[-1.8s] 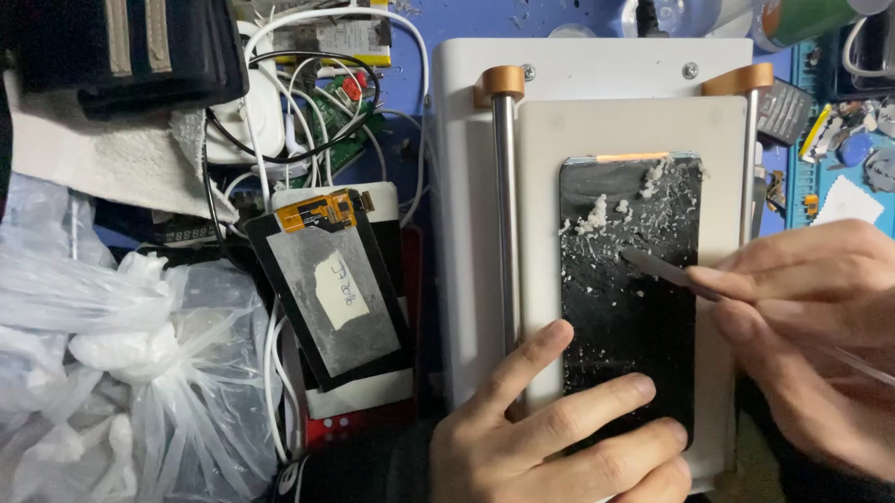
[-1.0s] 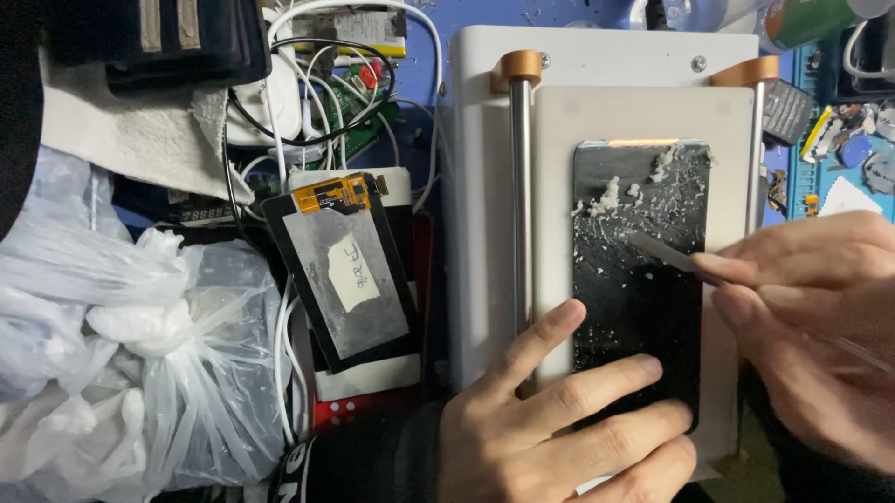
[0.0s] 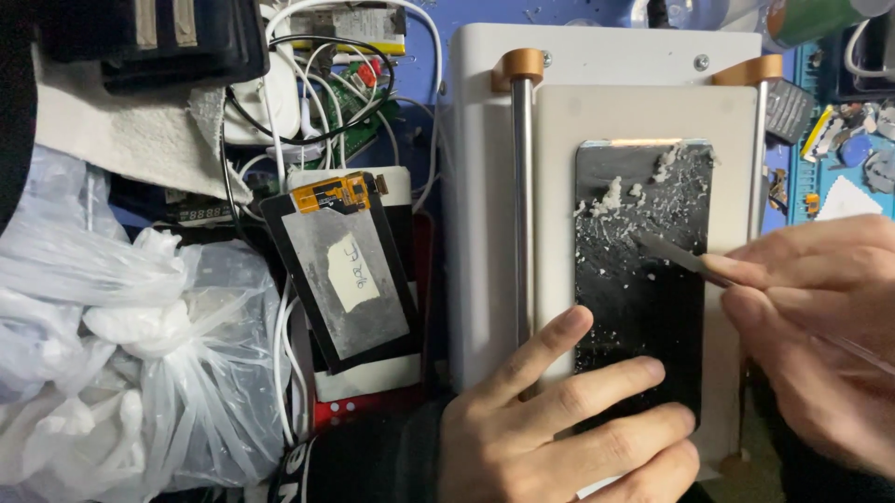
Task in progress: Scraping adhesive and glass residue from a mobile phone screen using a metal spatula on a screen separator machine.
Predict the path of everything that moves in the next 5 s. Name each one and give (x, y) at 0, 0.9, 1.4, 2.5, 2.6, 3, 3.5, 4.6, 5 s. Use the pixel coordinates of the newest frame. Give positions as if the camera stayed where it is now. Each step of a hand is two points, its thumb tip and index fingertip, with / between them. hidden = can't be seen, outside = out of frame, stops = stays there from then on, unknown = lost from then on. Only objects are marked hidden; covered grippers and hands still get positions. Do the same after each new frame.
thin metal spatula: (765, 303) (762, 293) (764, 286) (779, 318) (770, 292) (779, 319) (770, 320) (800, 311) (769, 308)
left hand: (656, 448)/(678, 451) (659, 451)/(682, 451) (657, 469)/(681, 456) (664, 459)/(684, 461) (660, 472)/(677, 469) (657, 465)/(673, 465) (656, 461)/(667, 462) (664, 473)/(683, 466) (658, 475)/(681, 464)
right hand: (734, 282)/(732, 278) (724, 270)/(716, 264) (732, 263)/(724, 269) (745, 297)/(737, 288) (730, 265)/(722, 260) (754, 301)/(754, 316) (740, 300)/(722, 292) (788, 298)/(765, 281) (713, 279)/(709, 282)

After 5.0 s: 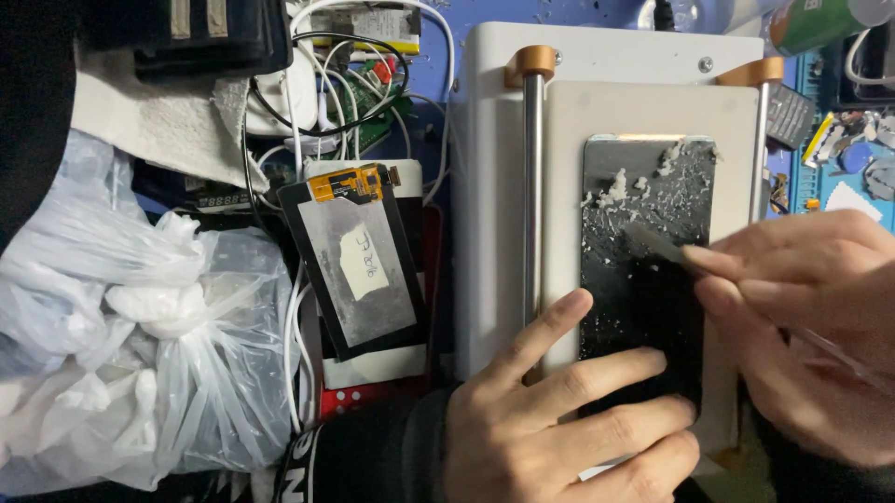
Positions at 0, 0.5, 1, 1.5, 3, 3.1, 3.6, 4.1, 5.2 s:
thin metal spatula: (762, 305) (766, 324) (758, 311) (769, 310) (777, 311) (771, 306) (766, 308) (777, 299) (756, 312)
right hand: (710, 278)/(706, 280) (725, 295)/(730, 299) (715, 289)/(709, 281) (728, 297)/(710, 277) (736, 297)/(720, 303) (712, 281)/(712, 281) (715, 287)/(701, 281) (733, 282)/(707, 282) (709, 286)/(703, 288)

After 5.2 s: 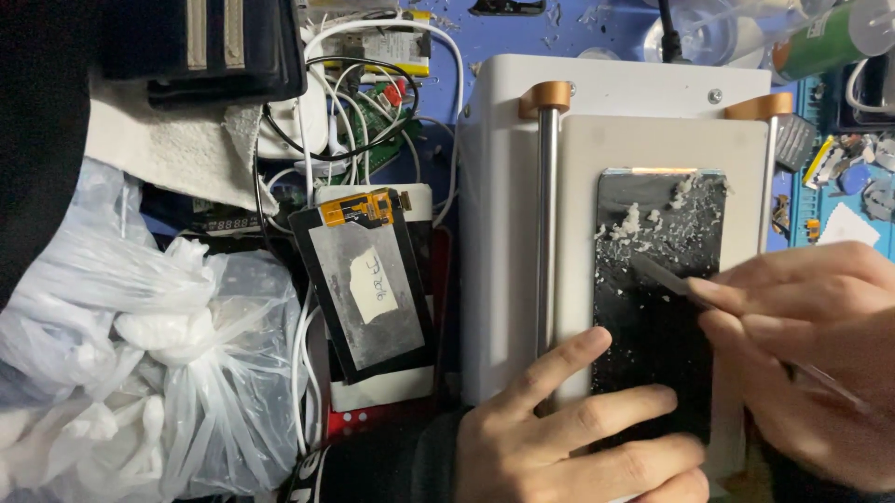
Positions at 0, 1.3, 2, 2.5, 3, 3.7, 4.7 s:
thin metal spatula: (762, 340) (757, 321) (766, 336) (771, 338) (770, 340) (740, 319) (763, 326)
left hand: (669, 477)/(680, 479) (669, 482)/(680, 483) (670, 484)/(681, 485) (671, 488)/(686, 490) (673, 486)/(684, 487) (668, 501)/(692, 487) (672, 496)/(688, 494)
right hand: (715, 312)/(709, 314) (709, 298)/(723, 308) (729, 312)/(717, 306) (732, 310)/(731, 329) (728, 314)/(743, 325) (692, 294)/(729, 302) (717, 307)/(702, 303)

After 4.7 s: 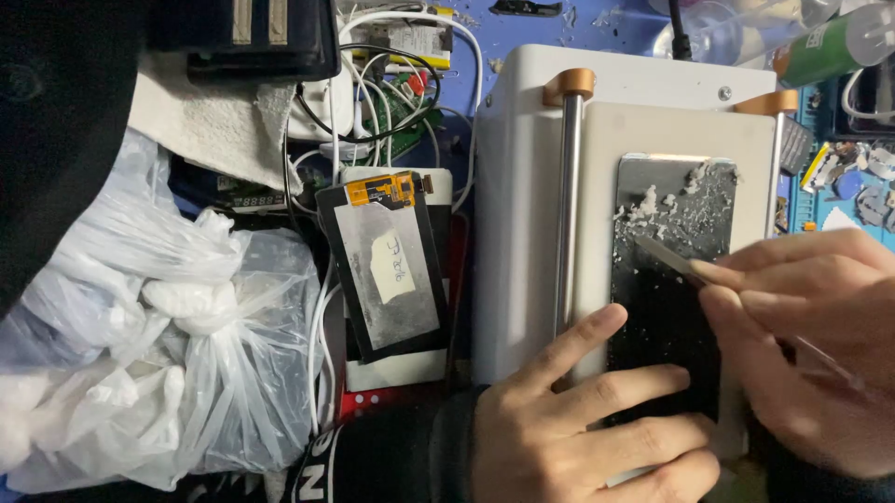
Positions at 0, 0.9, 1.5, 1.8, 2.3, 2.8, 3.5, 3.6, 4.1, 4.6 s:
thin metal spatula: (755, 312) (741, 292) (727, 306) (734, 322) (729, 319) (724, 312) (725, 310) (738, 348) (727, 298) (722, 286)
right hand: (712, 294)/(699, 291) (695, 276)/(694, 279) (688, 291)/(685, 300) (696, 303)/(683, 306) (682, 308)/(675, 312) (685, 300)/(673, 300) (682, 293)/(678, 305) (695, 325)/(716, 342) (683, 281)/(677, 283) (678, 263)/(705, 272)

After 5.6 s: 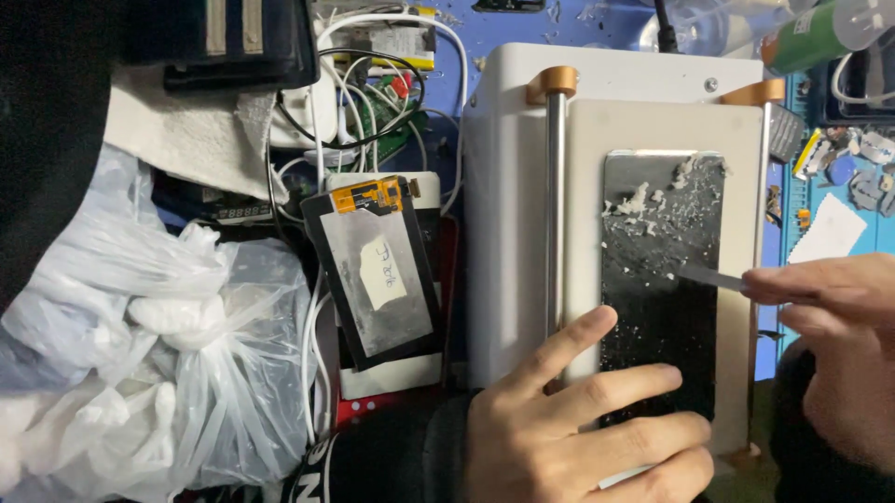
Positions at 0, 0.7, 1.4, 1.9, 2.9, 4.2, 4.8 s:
thin metal spatula: (790, 299) (808, 267) (795, 268) (793, 264) (813, 282) (829, 283) (833, 272)
left hand: (673, 454)/(691, 459) (700, 452)/(697, 455) (686, 456)/(699, 451) (696, 457)/(697, 457) (709, 461)/(711, 465) stops
right hand: (809, 289)/(788, 293) (758, 236)/(755, 238) (755, 250)/(763, 260) (747, 241)/(746, 255) (765, 266)/(771, 275) (782, 261)/(820, 258) (780, 245)/(820, 253)

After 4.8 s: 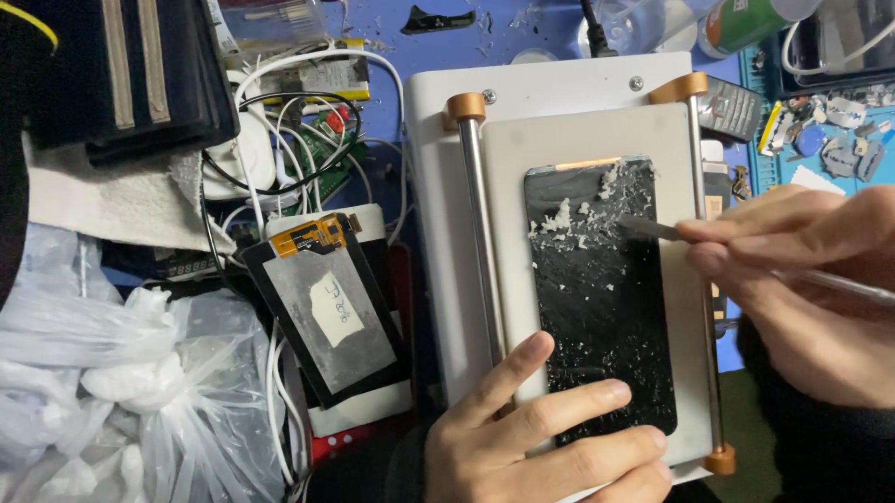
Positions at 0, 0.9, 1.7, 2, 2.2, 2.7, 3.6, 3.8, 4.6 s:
thin metal spatula: (761, 260) (747, 259) (754, 260) (760, 256) (744, 262) (750, 257) (757, 283) stops
right hand: (711, 237)/(746, 242) (694, 233)/(747, 223) (705, 243)/(754, 230) (708, 240)/(702, 231) (690, 240)/(751, 231) (697, 234)/(745, 233) (713, 268)/(710, 248) (692, 255)/(747, 255) (701, 267)/(713, 254)

